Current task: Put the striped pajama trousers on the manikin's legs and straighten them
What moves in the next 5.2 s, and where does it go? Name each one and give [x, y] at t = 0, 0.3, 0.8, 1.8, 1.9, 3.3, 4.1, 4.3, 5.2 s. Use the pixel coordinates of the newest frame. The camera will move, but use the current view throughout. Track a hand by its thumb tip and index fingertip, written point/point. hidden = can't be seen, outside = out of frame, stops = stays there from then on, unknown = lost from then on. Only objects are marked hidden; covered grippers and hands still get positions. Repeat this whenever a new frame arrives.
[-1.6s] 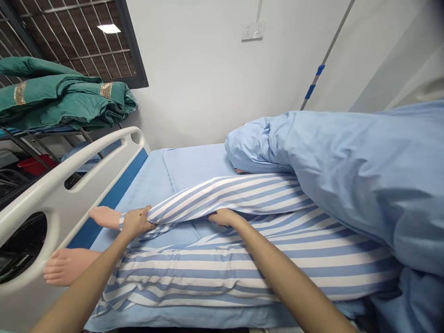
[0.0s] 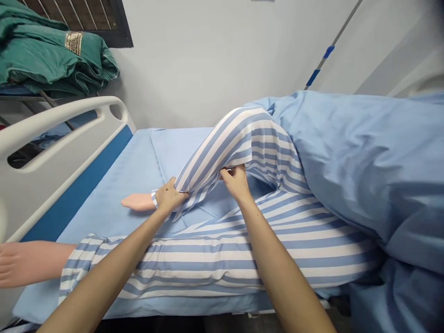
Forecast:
manikin leg in striped pajama trousers: [234, 135] [231, 136] [214, 156] [203, 170] [205, 171] [177, 214] stops
left hand: [187, 193]/[177, 185] [182, 195]/[174, 186] [155, 200]/[151, 190] [124, 179]/[127, 165] [125, 183]/[128, 169] [117, 282]/[132, 247] [111, 277]/[124, 249] [113, 277]/[125, 247] [120, 284]/[131, 249]
right hand: [222, 170]/[225, 166] [218, 172]/[222, 168] [208, 184]/[209, 188] [200, 196]/[202, 200] [201, 197]/[204, 203] [227, 253]/[220, 234] [217, 278]/[222, 240] stops

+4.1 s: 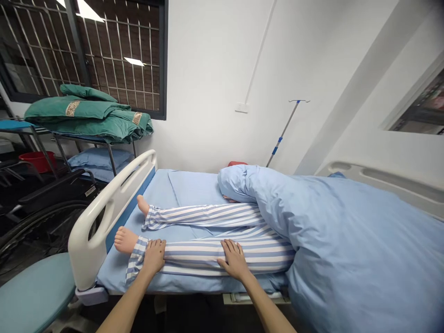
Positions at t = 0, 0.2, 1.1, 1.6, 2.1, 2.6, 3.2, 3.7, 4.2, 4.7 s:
manikin leg in striped pajama trousers: [212, 255] [212, 255] [212, 255] [220, 249] [213, 250] [237, 230] [244, 216] [243, 219] [239, 229] [219, 250]
left hand: [162, 257]/[166, 243] [162, 258]/[166, 243] [166, 262]/[170, 244] [158, 247]/[166, 236] [158, 256]/[166, 240] [190, 250]/[192, 234] [215, 244]/[212, 230] [208, 247]/[207, 234] unknown
right hand: [220, 259]/[222, 242] [220, 259]/[222, 241] [220, 258]/[222, 242] [225, 266]/[222, 261] [217, 267]/[216, 265] [247, 248]/[247, 246] [259, 229]/[256, 226] [255, 235]/[251, 229] [244, 245]/[243, 241] [219, 266]/[219, 266]

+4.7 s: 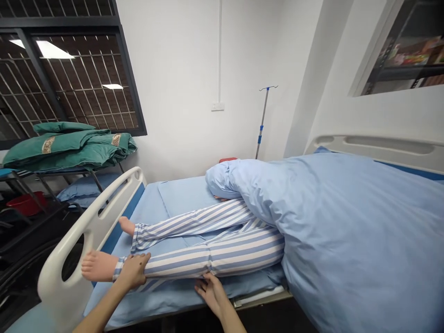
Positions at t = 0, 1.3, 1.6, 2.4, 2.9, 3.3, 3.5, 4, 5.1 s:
manikin leg in striped pajama trousers: [207, 257] [222, 226] [225, 220] [218, 231] [207, 258] [205, 265] [205, 266] [207, 265] [219, 229]
left hand: [140, 276]/[150, 258] [170, 263]/[173, 244] [190, 263]/[189, 248] [171, 271]/[175, 255] [138, 282]/[148, 263] [142, 287]/[151, 270] [142, 287]/[151, 270] [141, 287]/[149, 270] [173, 269]/[174, 253]
right hand: [206, 276]/[207, 275] [226, 251]/[227, 246] [229, 239]/[232, 236] [220, 249]/[226, 249] [207, 272]/[208, 270] [206, 278]/[208, 277] [205, 280]/[208, 279] [209, 282]/[211, 281] [223, 251]/[227, 251]

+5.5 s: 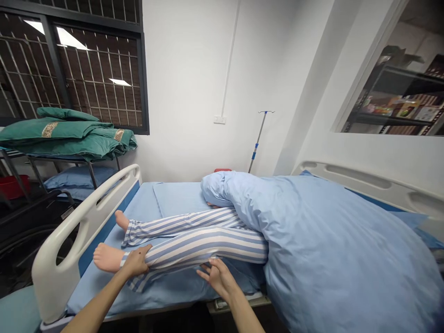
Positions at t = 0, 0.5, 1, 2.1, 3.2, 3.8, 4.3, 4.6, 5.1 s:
manikin leg in striped pajama trousers: [205, 244] [199, 264] [198, 266] stops
left hand: [144, 269]/[152, 247] [128, 278]/[140, 261] [128, 279]/[139, 264] [133, 282]/[138, 263] [134, 282]/[139, 262] [134, 273]/[140, 261] stops
right hand: [210, 261]/[213, 263] [200, 276]/[200, 278] [191, 284]/[192, 284] [196, 257]/[193, 260] [188, 272]/[188, 255] [187, 270]/[188, 253] [201, 256]/[199, 249] [202, 259]/[200, 249] [201, 262]/[198, 251]

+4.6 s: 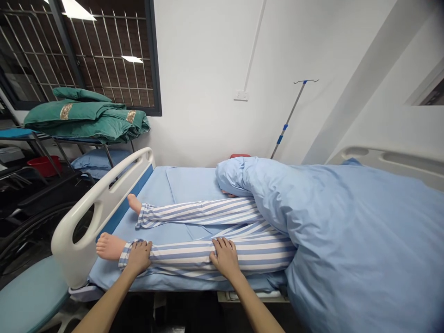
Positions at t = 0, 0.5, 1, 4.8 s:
right hand: [214, 251]/[212, 240] [213, 253]/[210, 242] [212, 255]/[210, 242] [196, 236]/[185, 237]

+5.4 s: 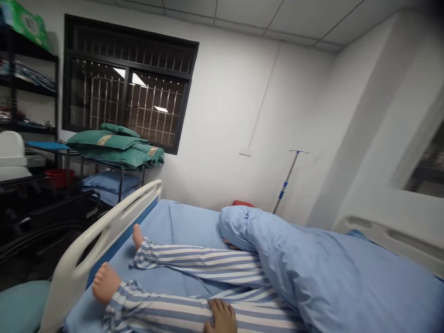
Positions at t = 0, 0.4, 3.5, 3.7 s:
right hand: [208, 319]/[206, 301] [212, 320]/[206, 299] [144, 263]/[142, 260] [139, 268]/[139, 265]

